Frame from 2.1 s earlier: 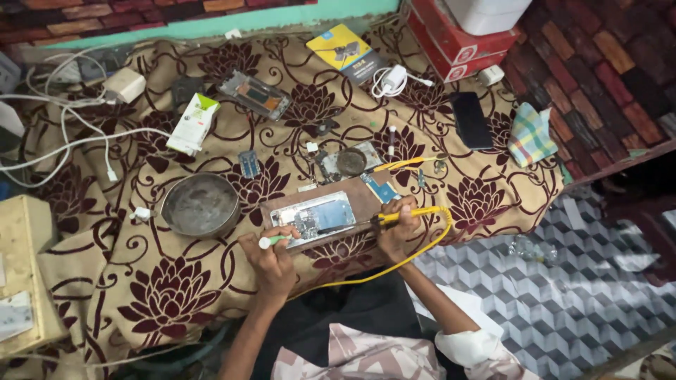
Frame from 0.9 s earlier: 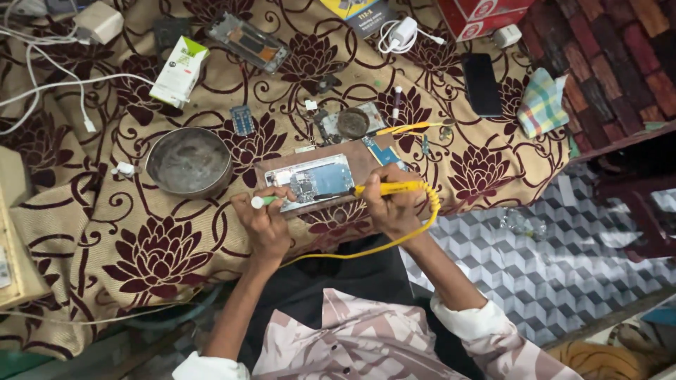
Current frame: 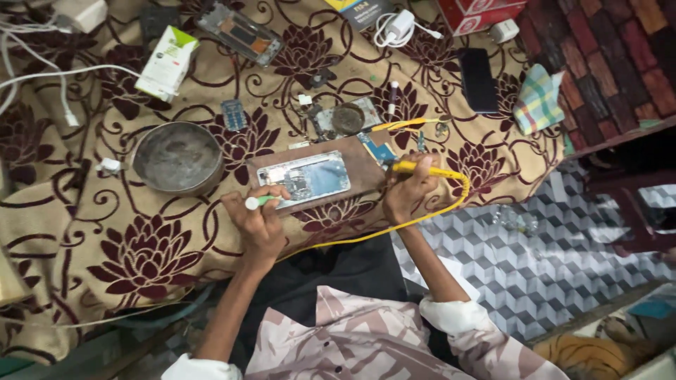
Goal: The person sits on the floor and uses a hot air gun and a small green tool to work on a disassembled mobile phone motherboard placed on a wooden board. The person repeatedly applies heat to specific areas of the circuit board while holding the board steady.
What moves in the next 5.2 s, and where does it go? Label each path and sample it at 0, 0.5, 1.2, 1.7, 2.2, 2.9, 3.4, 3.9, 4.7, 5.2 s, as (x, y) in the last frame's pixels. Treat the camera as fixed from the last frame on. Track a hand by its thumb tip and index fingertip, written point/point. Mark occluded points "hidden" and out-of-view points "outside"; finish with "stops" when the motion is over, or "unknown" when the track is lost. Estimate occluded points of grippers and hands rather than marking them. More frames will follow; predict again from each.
yellow soldering iron: (413, 168) (424, 130) (416, 126) (408, 125) (407, 125) (410, 122) (405, 126) (407, 154) (389, 177) (390, 176)
right hand: (431, 158)/(415, 161) (433, 118)/(422, 129) (423, 112)/(416, 124) (412, 113)/(409, 122) (411, 113)/(408, 121) (416, 109)/(412, 119) (407, 112)/(406, 122) (417, 154)/(403, 147) (409, 166)/(391, 170) (405, 165)/(388, 171)

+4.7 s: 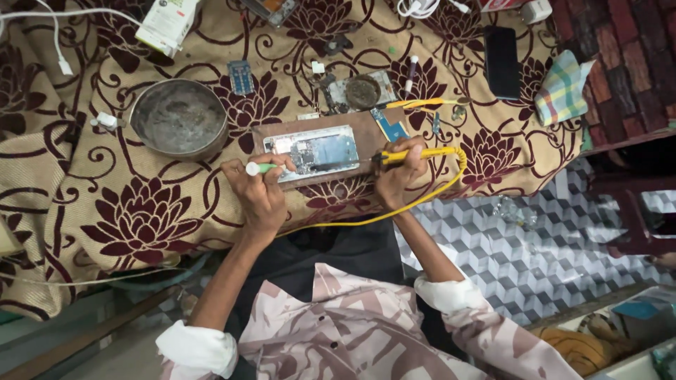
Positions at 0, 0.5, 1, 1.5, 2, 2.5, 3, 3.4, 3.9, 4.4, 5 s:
yellow soldering iron: (399, 156) (400, 155) (398, 156) (399, 155) (398, 154) (391, 151) (371, 159) (367, 142) (368, 159) (407, 154) (409, 163)
right hand: (422, 147)/(401, 149) (418, 145)/(399, 150) (417, 145)/(398, 150) (415, 146)/(398, 153) (411, 145)/(400, 151) (396, 138)/(388, 150) (361, 145)/(368, 156) (356, 131)/(360, 139) (354, 147)/(363, 162) (413, 144)/(402, 148) (437, 154)/(413, 159)

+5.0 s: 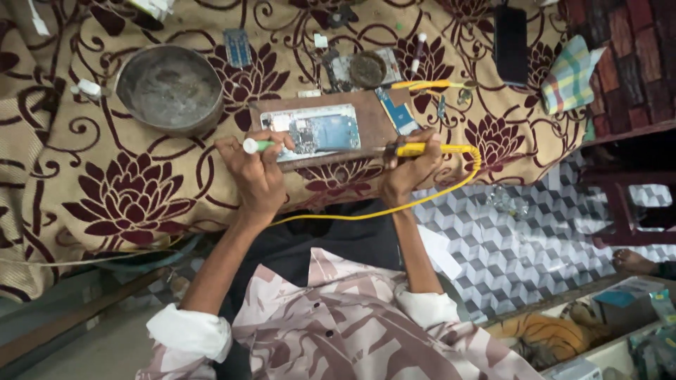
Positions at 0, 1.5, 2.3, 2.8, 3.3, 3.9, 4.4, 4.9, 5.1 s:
yellow soldering iron: (412, 149) (399, 154) (452, 138) (446, 79) (443, 79) (436, 85) (434, 80) (431, 88) (434, 92)
right hand: (441, 140)/(416, 145) (423, 144)/(402, 146) (467, 130)/(440, 127) (463, 62)/(443, 73) (453, 66)/(440, 76) (452, 73)/(439, 86) (440, 66)/(431, 75) (437, 91)/(443, 81) (445, 86)/(439, 85)

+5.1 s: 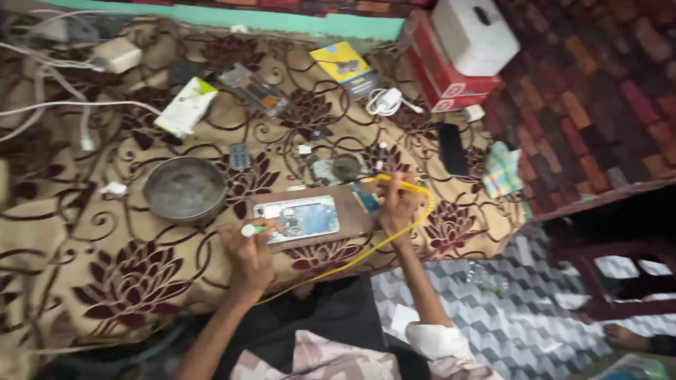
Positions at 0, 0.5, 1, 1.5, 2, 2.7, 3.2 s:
yellow soldering iron: (392, 182) (392, 175) (388, 196) (374, 223) (370, 226) (369, 226) (351, 230)
right hand: (399, 177)/(395, 177) (402, 165)/(390, 175) (395, 193)/(384, 192) (390, 212)/(376, 218) (389, 215)/(376, 221) (378, 216)/(373, 223) (350, 219)/(350, 229)

